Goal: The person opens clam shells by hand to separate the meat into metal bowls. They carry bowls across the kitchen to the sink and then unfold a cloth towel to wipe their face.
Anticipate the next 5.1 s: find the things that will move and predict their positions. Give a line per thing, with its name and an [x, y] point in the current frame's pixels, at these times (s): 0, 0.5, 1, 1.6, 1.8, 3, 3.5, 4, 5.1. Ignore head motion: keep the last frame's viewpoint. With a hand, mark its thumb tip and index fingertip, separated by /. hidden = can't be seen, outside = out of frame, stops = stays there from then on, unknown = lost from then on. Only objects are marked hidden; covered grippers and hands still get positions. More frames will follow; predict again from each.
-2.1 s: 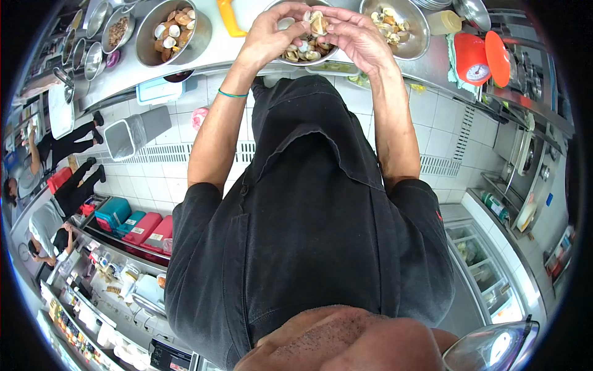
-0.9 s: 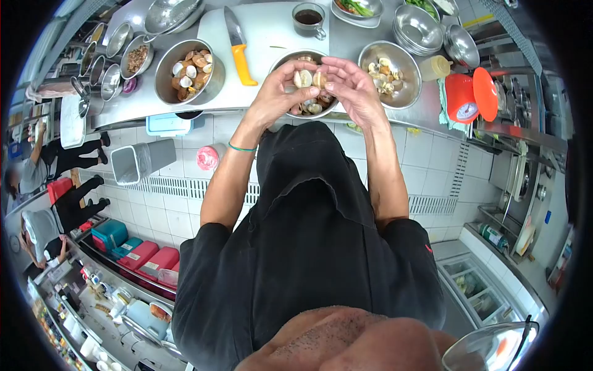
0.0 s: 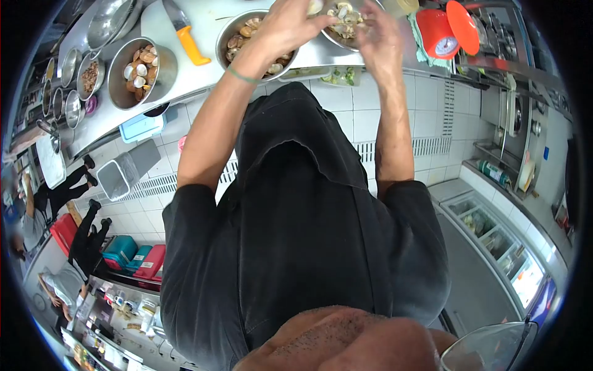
tan and white clam: hidden hidden hidden hidden hidden hidden hidden [273, 41] [285, 28]
left hand: [331, 18]/outside [234, 13]/[235, 8] [251, 43]/[250, 35] [250, 50]/[262, 39] [252, 50]/[260, 35] [269, 27]/[275, 14] [266, 37]/[264, 33] [262, 36]/[261, 34] [113, 155]/[109, 152]
right hand: [360, 27]/[364, 9] [393, 68]/[398, 59] [288, 36]/[288, 23] [352, 11]/[360, 4] [337, 25]/[340, 19] [335, 14]/[328, 15] [353, 15]/[358, 12] [279, 42]/[274, 33] [283, 29]/[289, 28]

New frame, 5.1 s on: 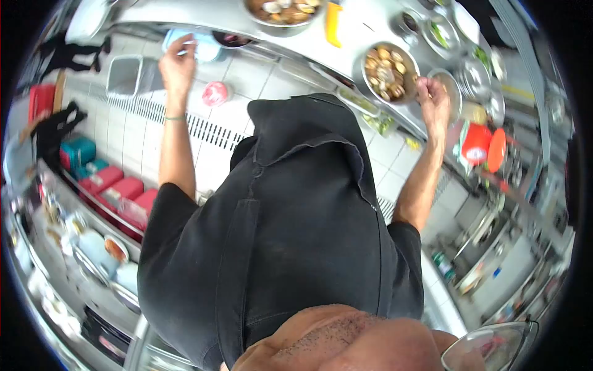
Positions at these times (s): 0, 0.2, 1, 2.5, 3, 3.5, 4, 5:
tan and white clam: [419, 82] [433, 90] [414, 84] [401, 84] hidden hidden hidden hidden
left hand: [195, 43]/[190, 37] [339, 48]/[344, 37] [414, 87]/[408, 79] [396, 82]/[402, 76] [405, 98]/[407, 91] [388, 66]/[385, 62] [384, 60]/[384, 57] [407, 76]/[407, 67]
right hand: [419, 82]/[419, 83] [439, 97]/[436, 91] [416, 92]/[413, 85] [406, 94]/[402, 83] [408, 100]/[406, 100] [457, 100]/[459, 99] [376, 72]/[380, 65] [409, 80]/[411, 71]

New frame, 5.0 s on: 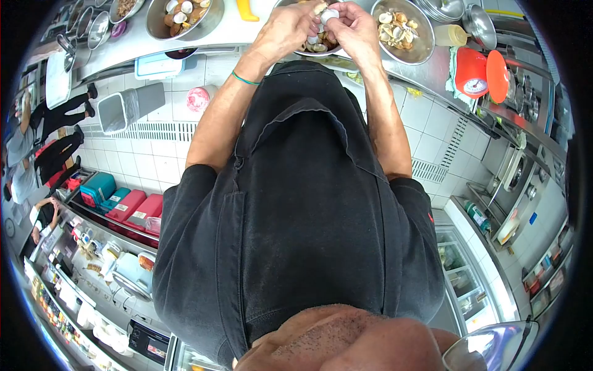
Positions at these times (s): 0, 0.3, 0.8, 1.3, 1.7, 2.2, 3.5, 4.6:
tan and white clam: [327, 14] [343, 16] hidden hidden hidden hidden hidden hidden
left hand: [318, 17]/[320, 6] [312, 10]/[319, 6] [306, 18]/[307, 10] [297, 13]/[298, 9] [311, 7]/[312, 3] [313, 19]/[314, 13] [301, 18]/[298, 13] [330, 7]/[329, 1]
right hand: [327, 20]/[329, 9] [348, 15]/[347, 12] [366, 30]/[371, 24] [422, 27]/[429, 26] [341, 26]/[346, 18] [405, 11]/[401, 11] [344, 32]/[347, 25] [370, 16]/[367, 20]

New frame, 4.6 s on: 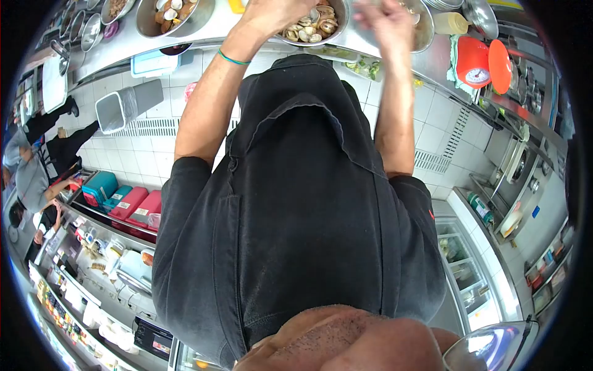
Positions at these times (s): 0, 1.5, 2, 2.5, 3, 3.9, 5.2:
tan and white clam: hidden hidden [315, 7] [362, 9] hidden hidden hidden
left hand: outside outside [310, 7]/outside [341, 1]/outside [304, 7]/[307, 0] [286, 4]/outside outside
right hand: [364, 3]/[361, 7] [377, 10]/[393, 2] [317, 9]/outside [363, 11]/[366, 4] [380, 20]/[385, 15] [308, 6]/[308, 1] [402, 2]/[412, 6]

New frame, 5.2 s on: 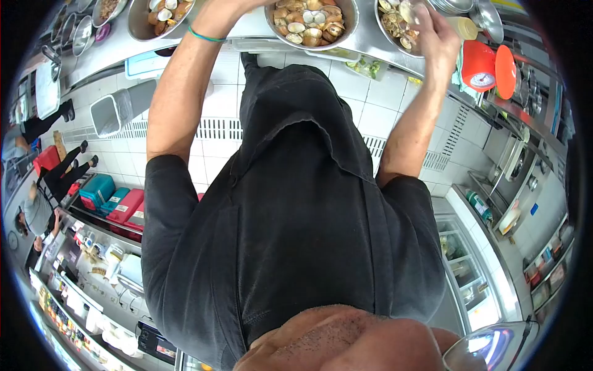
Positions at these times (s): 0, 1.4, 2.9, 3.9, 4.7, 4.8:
tan and white clam: hidden [325, 2] [213, 42] hidden hidden hidden
left hand: outside [327, 8]/outside [206, 48]/[202, 43] [312, 14]/[318, 6] [297, 4]/outside [304, 21]/[305, 15]
right hand: [417, 8]/[425, 10] [327, 10]/outside [261, 39]/[258, 18] [360, 25]/[360, 15] [439, 34]/[446, 30] [427, 30]/[432, 26]

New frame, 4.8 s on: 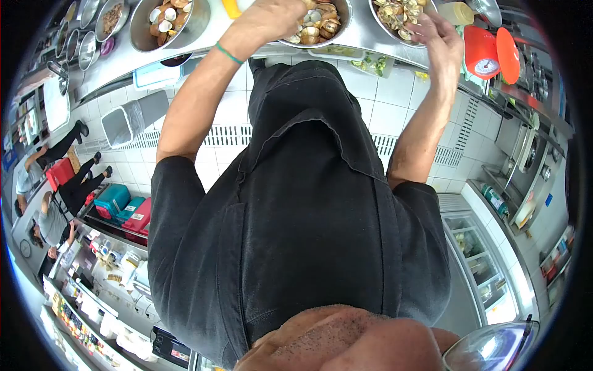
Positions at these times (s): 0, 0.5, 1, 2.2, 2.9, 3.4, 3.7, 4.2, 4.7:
tan and white clam: hidden hidden hidden hidden hidden [311, 14] [310, 19] [326, 15] [333, 13]
left hand: [298, 20]/[299, 15] [302, 15]/[298, 13] [319, 19]/[315, 16] [306, 44]/[313, 38] [313, 8]/[311, 5] [303, 22]/[306, 12] [301, 20]/[302, 4] [314, 15]/[314, 1] [316, 12]/[320, 0]
right hand: [420, 16]/[427, 13] [383, 19]/[384, 12] [341, 27]/[330, 19] [325, 29]/[323, 17] [386, 23]/[388, 15] [319, 16]/[317, 5] [318, 11]/[313, 8] [348, 6]/[340, 5] [360, 6]/[352, 6]

